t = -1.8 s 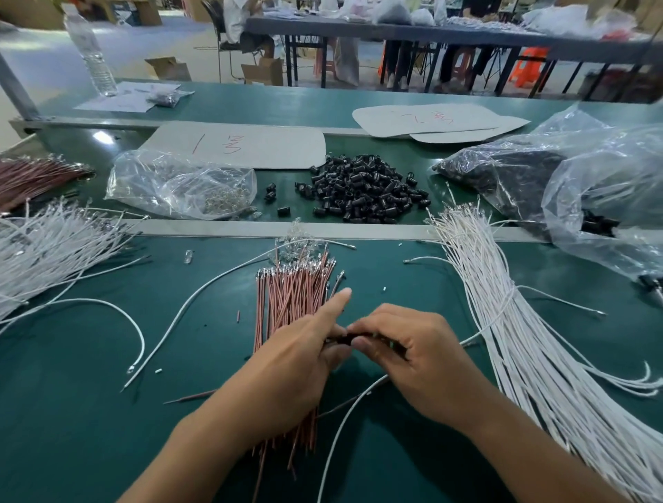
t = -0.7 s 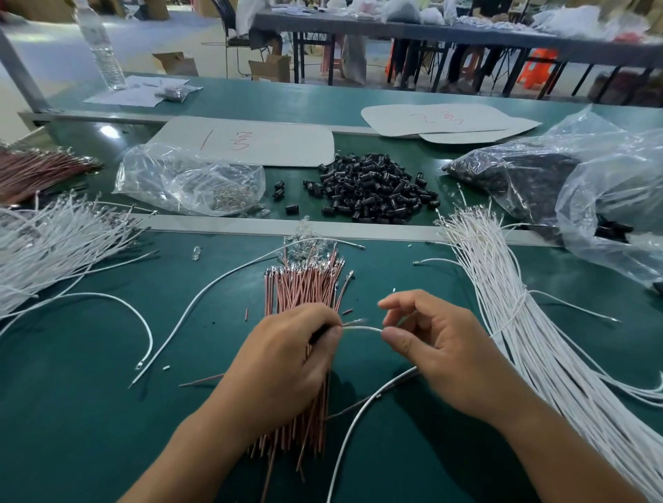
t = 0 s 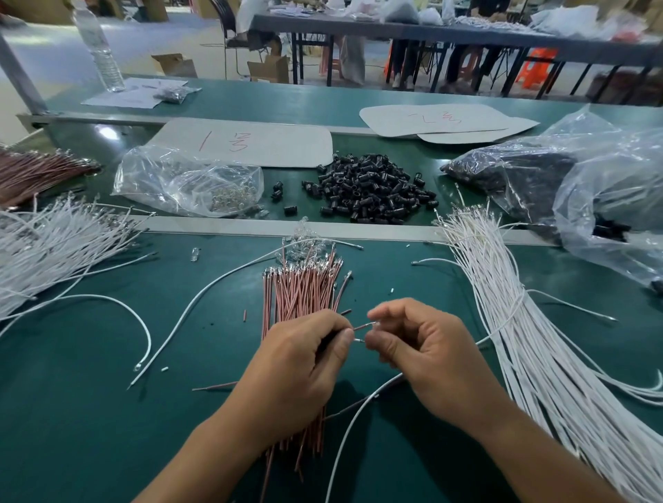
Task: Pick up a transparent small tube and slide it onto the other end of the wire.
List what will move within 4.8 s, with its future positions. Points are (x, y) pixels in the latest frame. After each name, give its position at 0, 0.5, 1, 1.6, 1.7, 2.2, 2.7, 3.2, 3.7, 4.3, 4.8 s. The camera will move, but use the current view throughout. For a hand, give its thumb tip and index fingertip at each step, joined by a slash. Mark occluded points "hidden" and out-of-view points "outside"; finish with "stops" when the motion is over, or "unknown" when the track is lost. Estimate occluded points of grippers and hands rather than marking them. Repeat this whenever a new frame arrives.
black rubber sleeve: (325, 342) hidden hidden (312, 339) (315, 341) (319, 344) (320, 350) (322, 358) (328, 353) (337, 347) (341, 347)
white wire: (357, 340) (206, 427) (195, 431) (178, 450) (195, 433) (202, 428) (202, 432) (204, 431) hidden hidden (154, 460)
brown wire: (217, 387) (212, 393) (202, 392) (201, 394) (203, 393) (211, 386) (214, 387) (218, 385) (206, 419) (209, 437) (267, 433)
small transparent tube: hidden hidden hidden hidden hidden (363, 326) (364, 331) (365, 330) (345, 292) stops
left hand: (353, 331)/(350, 343) (343, 326)/(353, 326) (339, 319)/(343, 324) (345, 324)/(347, 327) (347, 328)/(350, 329) (355, 330)/(360, 329) (355, 331)/(363, 329) (355, 336)/(366, 341) (338, 307)/(346, 308) (344, 310)/(351, 306) (357, 317)/(352, 308)
right hand: (365, 336)/(368, 323) (365, 265)/(362, 266) (324, 232)/(320, 240) (383, 286)/(374, 282) (385, 313)/(377, 307) (373, 328)/(366, 321) (372, 331)/(364, 326) (371, 331)/(362, 323) (349, 342)/(346, 335) (359, 322)/(350, 324) (347, 325)/(355, 317)

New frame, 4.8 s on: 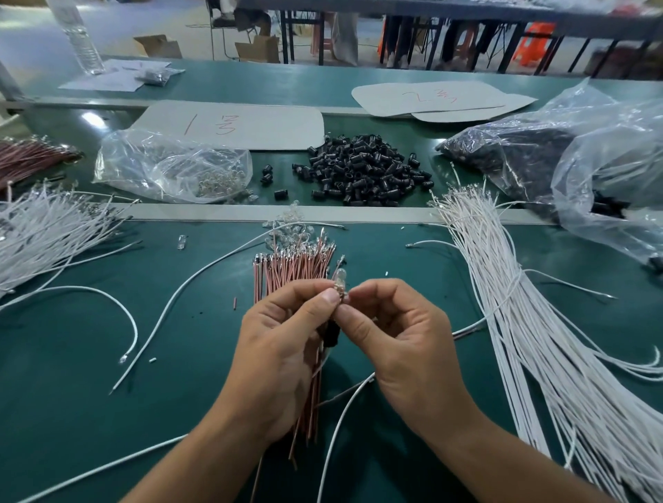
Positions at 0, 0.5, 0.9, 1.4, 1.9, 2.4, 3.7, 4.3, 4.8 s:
black rubber sleeve: (331, 333) (349, 333) (348, 342) (348, 336) (349, 338) (347, 338) (350, 341) (330, 364) (347, 321)
white wire: (135, 455) (325, 423) (330, 430) (330, 431) (330, 433) (330, 437) (331, 439) (287, 458) (215, 437)
brown wire: (256, 423) (312, 417) (309, 442) (310, 435) (310, 435) (309, 436) (310, 442) hidden hidden
small transparent tube: (340, 277) (335, 278) (340, 287) (339, 286) (342, 287) (342, 287) (346, 293) (363, 337) (381, 311)
left hand: (347, 301)/(343, 292) (344, 300)/(345, 297) (337, 301)/(347, 303) (338, 302)/(348, 302) (341, 303)/(347, 302) (340, 303)/(345, 300) (345, 310)/(351, 307) (360, 332)/(361, 326) (336, 330)/(343, 339)
right hand: (338, 310)/(347, 301) (351, 304)/(356, 293) (342, 307)/(345, 300) (350, 305)/(344, 296) (348, 308)/(345, 301) (345, 310)/(344, 301) (351, 311)/(347, 306) (366, 337)/(364, 330) (379, 313)/(379, 309)

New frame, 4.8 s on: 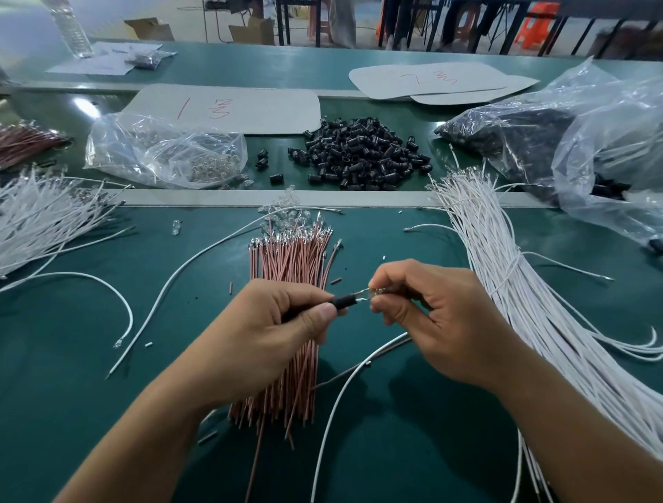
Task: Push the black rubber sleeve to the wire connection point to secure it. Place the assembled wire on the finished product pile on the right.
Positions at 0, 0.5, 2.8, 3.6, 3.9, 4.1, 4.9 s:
white wire: (385, 346) (385, 346) (385, 346) (382, 342) (426, 334) (409, 287) (421, 249)
left hand: (331, 311)/(339, 320) (342, 309)/(354, 317) (315, 285)/(301, 308) (379, 377)/(366, 347) (366, 347)/(360, 346) (350, 307)/(351, 314) (335, 286)/(343, 290)
right hand: (375, 294)/(374, 290) (367, 301)/(362, 295) (558, 244)/(554, 219) (397, 321)/(389, 304) (387, 173)/(386, 162) (391, 173)/(389, 173) (304, 309)/(284, 244)

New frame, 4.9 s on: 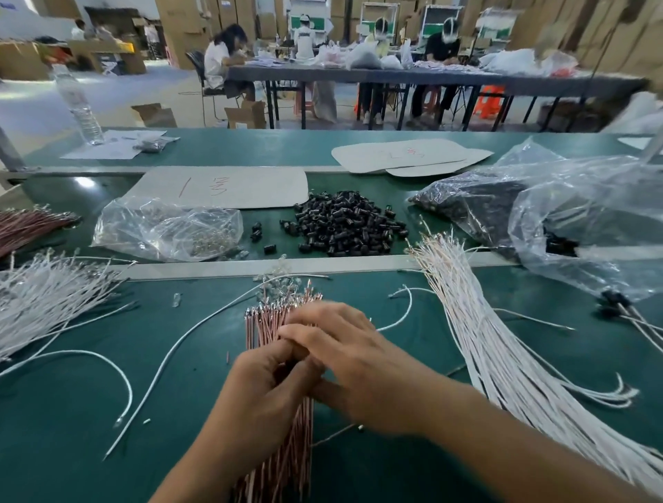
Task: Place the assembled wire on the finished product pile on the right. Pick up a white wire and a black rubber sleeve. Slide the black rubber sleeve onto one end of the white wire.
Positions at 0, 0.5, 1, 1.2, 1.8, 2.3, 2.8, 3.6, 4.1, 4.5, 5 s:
white wire: (399, 320) (365, 309) (333, 367) (335, 364) (354, 328) (344, 344) (346, 351) (344, 366) (350, 354) (347, 358) (343, 360)
black rubber sleeve: hidden hidden (287, 362) (288, 363) (301, 335) (314, 339) (326, 349) (330, 357) (334, 357) (332, 354) (330, 353)
left hand: (327, 355)/(335, 359) (297, 359)/(308, 351) (318, 368)/(321, 349) (319, 368)/(320, 356) (301, 350)/(301, 330) (324, 355)/(313, 327) (329, 364)/(320, 340) (327, 364)/(327, 346) (326, 365)/(308, 321) (327, 361)/(312, 332) (324, 361)/(312, 331)
right hand: (300, 377)/(281, 318) (430, 275)/(431, 282) (349, 360)/(348, 368) (351, 355)/(349, 366) (371, 331)/(362, 334) (362, 345)/(357, 347) (353, 348)/(349, 348) (349, 363)/(354, 376) (356, 350)/(355, 360) (351, 354)/(353, 366) (348, 357)/(359, 382)

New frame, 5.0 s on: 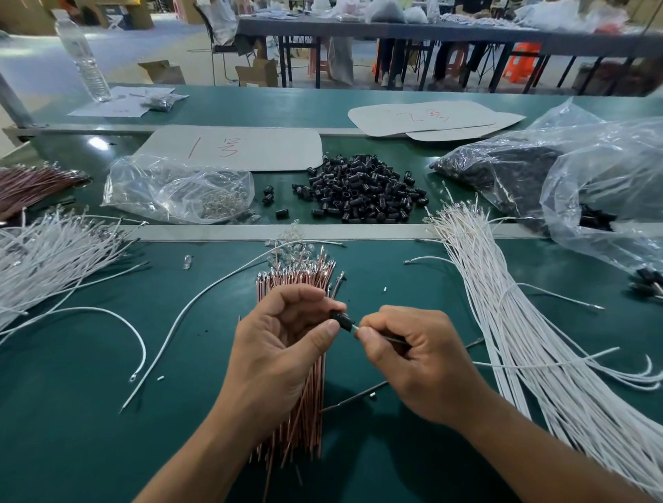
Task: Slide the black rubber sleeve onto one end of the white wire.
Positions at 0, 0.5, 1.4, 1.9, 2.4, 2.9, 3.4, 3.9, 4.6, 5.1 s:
white wire: (356, 329) (357, 329) (359, 325) (358, 325) (330, 313) (338, 323) (338, 267) (337, 269) (365, 305) (333, 280)
black rubber sleeve: (343, 320) (344, 326) (341, 325) (342, 324) (366, 319) (361, 320) (305, 295) (297, 291) (319, 316) (298, 296)
brown wire: (373, 389) (373, 389) (373, 389) (373, 389) (373, 389) (373, 389) (446, 368) (418, 334) (428, 258) (368, 300)
left hand: (337, 328)/(324, 298) (337, 329)/(331, 301) (345, 336)/(336, 326) (342, 330)/(338, 318) (301, 305)/(305, 311) (332, 326)/(333, 296) (301, 302)/(311, 301) (293, 298)/(311, 295) (315, 322)/(327, 308) (297, 308)/(303, 290)
right hand: (361, 325)/(372, 351) (361, 327)/(359, 340) (365, 323)/(358, 338) (365, 323)/(350, 304) (366, 319)/(360, 314) (363, 314)/(360, 304) (327, 414)/(319, 415) (332, 364)/(315, 361) (436, 267)/(424, 260) (402, 312)/(400, 310)

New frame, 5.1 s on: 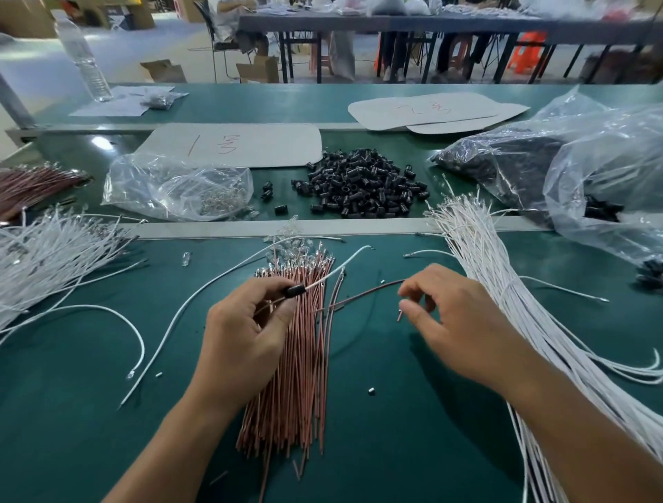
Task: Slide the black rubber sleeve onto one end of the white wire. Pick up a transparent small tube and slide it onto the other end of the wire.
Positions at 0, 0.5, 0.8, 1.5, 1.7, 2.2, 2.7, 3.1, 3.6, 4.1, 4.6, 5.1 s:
white wire: (329, 275) (328, 270) (335, 292) (198, 401) (199, 396) (205, 391) (204, 390) (205, 388) (207, 387) (204, 392) (193, 403) hidden
black rubber sleeve: (294, 291) (291, 289) (311, 300) (329, 315) (331, 315) (339, 321) (337, 326) (340, 327) (340, 329) (339, 331) (340, 328) (349, 331)
brown wire: (363, 295) (407, 279) (422, 291) (466, 326) (468, 327) (465, 326) (465, 321) (356, 332) (393, 334) (400, 339) (352, 331) (467, 356)
left hand: (293, 303)/(299, 285) (284, 294)/(298, 300) (301, 306)/(314, 298) (324, 322)/(331, 302) (325, 321)/(331, 304) (332, 329)/(340, 306) (332, 332)/(341, 315) (332, 332)/(342, 315) (334, 333)/(344, 315) (333, 338)/(341, 316) (335, 333)/(337, 319) (330, 331)/(341, 334)
right hand: (400, 306)/(398, 305) (335, 324)/(336, 323) (371, 275)/(363, 273) (354, 312)/(356, 321) (354, 313)/(356, 322) (352, 315)/(353, 323) (343, 331)/(350, 294) (360, 331)/(350, 324) (362, 334)/(358, 314) (360, 331)/(354, 321) (354, 330)/(351, 324) (345, 337)/(338, 326)

